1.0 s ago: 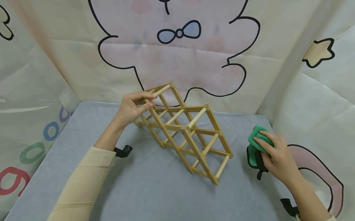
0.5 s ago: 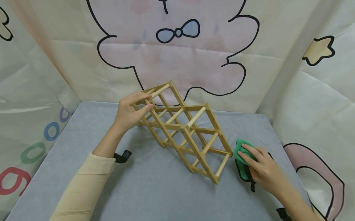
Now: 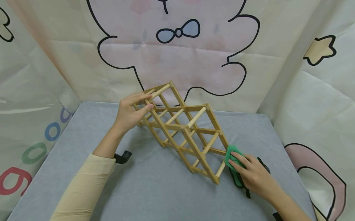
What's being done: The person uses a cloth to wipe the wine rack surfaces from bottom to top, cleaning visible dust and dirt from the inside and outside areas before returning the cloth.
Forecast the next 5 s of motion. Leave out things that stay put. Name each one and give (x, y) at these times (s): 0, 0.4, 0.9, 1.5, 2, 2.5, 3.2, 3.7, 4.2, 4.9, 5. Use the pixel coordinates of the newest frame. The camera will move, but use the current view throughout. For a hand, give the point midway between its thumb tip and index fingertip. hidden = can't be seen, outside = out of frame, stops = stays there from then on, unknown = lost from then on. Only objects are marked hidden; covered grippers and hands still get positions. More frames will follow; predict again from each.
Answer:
green and black cleaning cloth: (236, 163) (231, 170) (231, 172) (237, 161) (231, 144) (223, 142) (220, 149) (224, 143) (222, 127) (212, 113) (208, 116)
right hand: (237, 166) (231, 175) (230, 176) (237, 163) (231, 147) (223, 146) (216, 156) (224, 145) (223, 129) (212, 115) (208, 118)

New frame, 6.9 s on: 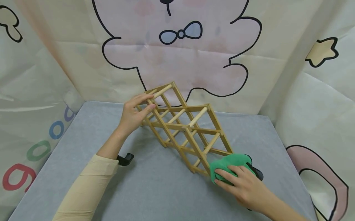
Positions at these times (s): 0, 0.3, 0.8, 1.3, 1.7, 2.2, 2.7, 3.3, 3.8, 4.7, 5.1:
wooden lattice wine rack: (183, 130) (183, 130) (183, 130) (183, 130) (183, 130) (183, 131) (182, 131) (183, 136) (184, 140) (181, 143) (181, 142)
green and black cleaning cloth: (228, 168) (235, 171) (248, 160) (253, 151) (255, 148) stops
left hand: (156, 102) (156, 102) (158, 102) (176, 118) (193, 129) (200, 130) (197, 129) (186, 137) (178, 140) (169, 134) (177, 133)
right hand: (223, 185) (232, 187) (247, 169) (254, 156) (256, 152) stops

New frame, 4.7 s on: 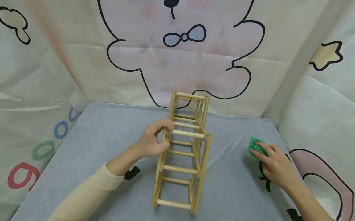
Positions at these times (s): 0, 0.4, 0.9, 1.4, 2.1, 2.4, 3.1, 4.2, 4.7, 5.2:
wooden lattice wine rack: (184, 144) (184, 143) (183, 143) (183, 143) (182, 142) (183, 136) (187, 126) (185, 122) stops
left hand: (172, 136) (180, 134) (212, 140) (214, 145) (204, 154) (194, 146) (174, 124) (163, 112) (133, 124) (131, 131)

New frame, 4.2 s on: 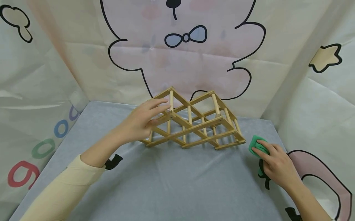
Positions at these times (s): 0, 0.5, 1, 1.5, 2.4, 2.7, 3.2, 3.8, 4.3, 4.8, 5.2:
green and black cleaning cloth: (259, 150) (257, 149) (256, 149) (251, 150) (244, 151) (243, 151) (241, 152) (235, 155) (229, 154) (221, 150) (216, 151)
left hand: (164, 112) (134, 123) (132, 131) (131, 134) stops
right hand: (263, 155) (261, 154) (259, 154) (254, 154) (245, 154) (243, 154) (238, 155) (231, 159) (222, 158) (215, 152) (212, 154)

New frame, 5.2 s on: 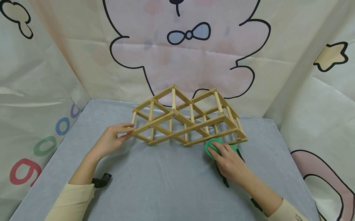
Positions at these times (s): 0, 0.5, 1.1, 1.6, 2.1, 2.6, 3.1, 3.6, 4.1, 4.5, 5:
green and black cleaning cloth: (218, 150) (214, 147) (202, 150) (200, 150) (191, 148) (186, 147) (180, 144) (169, 146) (162, 146) (149, 145) (151, 141)
right hand: (215, 153) (210, 151) (194, 157) (189, 156) (182, 154) (179, 154) (172, 150) (159, 152) (149, 151) (139, 150) (144, 145)

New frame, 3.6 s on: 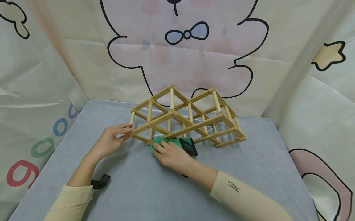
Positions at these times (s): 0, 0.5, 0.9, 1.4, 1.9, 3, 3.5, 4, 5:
green and black cleaning cloth: (168, 145) (160, 146) (148, 145) (149, 141) (163, 139) (185, 143) (196, 139) (202, 144) (222, 146)
right hand: (157, 152) (148, 151) (138, 150) (143, 145) (156, 141) (181, 147) (192, 142) (198, 144) (220, 146)

